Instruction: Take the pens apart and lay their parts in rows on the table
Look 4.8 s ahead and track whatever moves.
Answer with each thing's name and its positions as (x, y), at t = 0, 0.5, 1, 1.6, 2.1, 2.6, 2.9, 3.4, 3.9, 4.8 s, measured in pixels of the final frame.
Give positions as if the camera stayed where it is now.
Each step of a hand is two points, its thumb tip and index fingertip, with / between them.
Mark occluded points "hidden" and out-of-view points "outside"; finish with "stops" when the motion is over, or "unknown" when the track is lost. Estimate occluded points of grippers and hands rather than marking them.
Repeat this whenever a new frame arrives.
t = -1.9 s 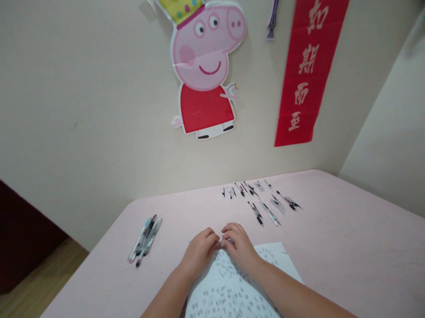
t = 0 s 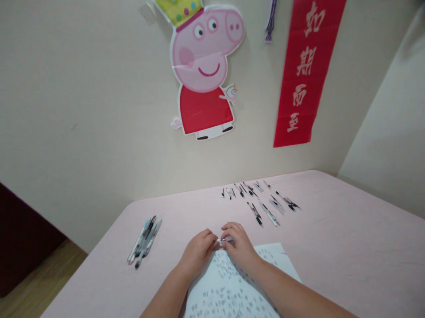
white and light blue pen: (204, 243) (201, 240) (198, 238) (200, 239) (200, 235) (215, 247) (215, 245) (214, 244) hidden hidden
black ink refill: hidden (217, 237) (213, 234) (219, 237) (226, 233) (229, 234) (227, 234) hidden hidden hidden
left hand: (216, 242)/(219, 246) (211, 239)/(214, 242) (207, 237)/(211, 237) (206, 241)/(213, 240) (202, 241)/(215, 236) (225, 251)/(233, 247) (212, 246)/(214, 240) (227, 272)/(231, 272) (229, 275)/(231, 272) (230, 278)/(230, 273)
right hand: (228, 242)/(221, 240) (229, 238)/(225, 237) (229, 243)/(224, 243) (231, 235)/(226, 239) (239, 232)/(236, 234) (235, 229)/(230, 231) (227, 247)/(224, 234) (218, 247)/(209, 238) (230, 232)/(220, 220) (238, 213)/(234, 203)

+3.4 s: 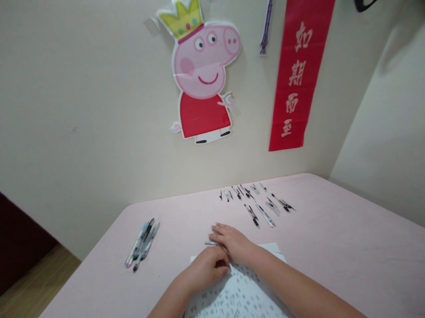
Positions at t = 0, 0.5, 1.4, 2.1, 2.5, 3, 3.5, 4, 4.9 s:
white and light blue pen: (212, 244) hidden hidden (239, 219) stops
translucent gray pen: hidden hidden hidden hidden hidden hidden (148, 242) (154, 231) (189, 225)
left hand: (225, 271)/(229, 271) (227, 274)/(229, 272) (228, 277)/(228, 273) (219, 271)/(219, 274) (221, 271)/(219, 271) (224, 267)/(220, 268) (200, 236)/(206, 232) (155, 235)/(154, 233) (183, 231)/(189, 229)
right hand: (217, 248)/(208, 239) (228, 233)/(218, 222) (236, 215)/(231, 205) (223, 251)/(216, 253) stops

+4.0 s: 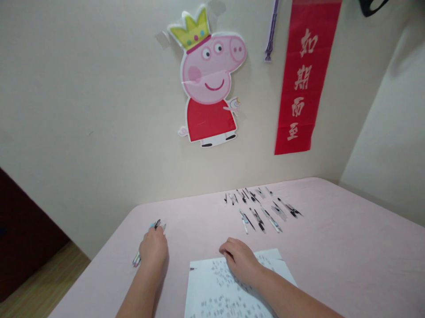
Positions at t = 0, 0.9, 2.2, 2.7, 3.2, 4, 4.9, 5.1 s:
translucent gray pen: (161, 231) (195, 226) (220, 243) stops
left hand: (162, 235)/(161, 234) (190, 232)/(194, 230) (215, 250)/(218, 252) (215, 246)/(216, 251) stops
right hand: (229, 254)/(220, 255) (228, 253)/(220, 254) (226, 241)/(231, 251) (226, 247)/(228, 247) (227, 244)/(228, 251) (227, 248)/(224, 241) (227, 238)/(227, 248) (227, 245)/(226, 249)

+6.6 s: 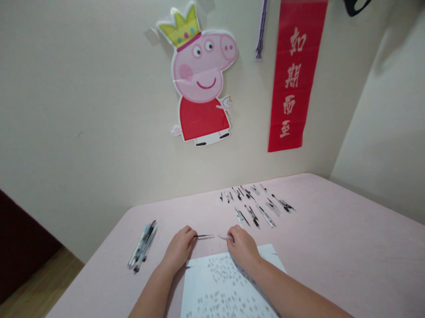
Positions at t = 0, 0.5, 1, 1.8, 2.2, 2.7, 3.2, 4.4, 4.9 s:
black ink refill: (204, 236) (208, 239) (208, 237) (222, 231) (223, 234) (223, 234) (223, 234) (221, 233) (218, 233)
left hand: (196, 237)/(199, 240) (198, 239)/(203, 242) (196, 239)/(201, 241) (195, 240)/(198, 242) (205, 243)/(213, 240) (203, 241)/(211, 232) (202, 238)/(210, 233) (206, 253)/(213, 254) (207, 255)/(212, 256)
right hand: (231, 239)/(228, 239) (221, 245)/(212, 247) (224, 246)/(213, 243) (230, 238)/(222, 239) (231, 238)/(224, 239) (231, 240)/(223, 237) (231, 240)/(223, 237) (228, 248)/(221, 252) (224, 253)/(219, 253)

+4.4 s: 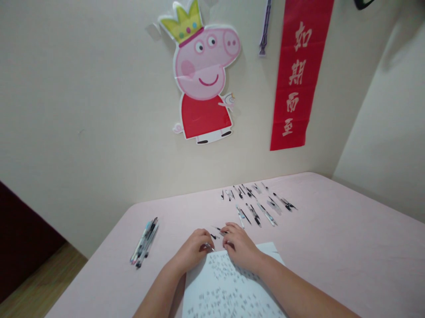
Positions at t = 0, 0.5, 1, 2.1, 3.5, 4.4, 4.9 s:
translucent gray pen: (221, 234) (221, 234) (219, 235) (213, 234) (206, 196) (208, 199) (208, 199)
black ink refill: (222, 231) (220, 230) (219, 231) (215, 232) hidden (211, 200) (211, 200)
left hand: (208, 250)/(215, 251) (208, 251)/(213, 253) (209, 245)/(214, 241) (209, 241)/(213, 237) (202, 232)/(205, 224) (202, 234)/(206, 232) (204, 236)/(207, 236)
right hand: (230, 245)/(222, 249) (225, 250)/(221, 250) (222, 237)/(221, 236) (215, 238)/(214, 233) (209, 200)/(208, 199) (215, 252)/(212, 243) (223, 244)/(216, 247)

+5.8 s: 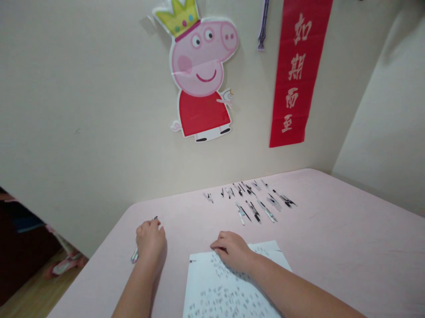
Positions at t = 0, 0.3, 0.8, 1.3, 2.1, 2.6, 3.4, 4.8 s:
clear pen with black end: (137, 250) (139, 247) (143, 241) (205, 232) (203, 242) (202, 244) (199, 242) (206, 227)
left hand: (160, 227)/(159, 225) (156, 231)/(150, 233) (155, 230)/(154, 230) (208, 232)/(210, 233) (214, 237)/(217, 241) (216, 238)/(218, 241) (210, 236)/(211, 237) (203, 224)/(202, 221)
right hand: (218, 249)/(211, 249) (217, 249)/(211, 249) (218, 249)/(211, 250) (222, 241)/(218, 241) (221, 235)/(217, 232) (221, 236)/(217, 236) (226, 231)/(223, 232) (223, 229)/(224, 239)

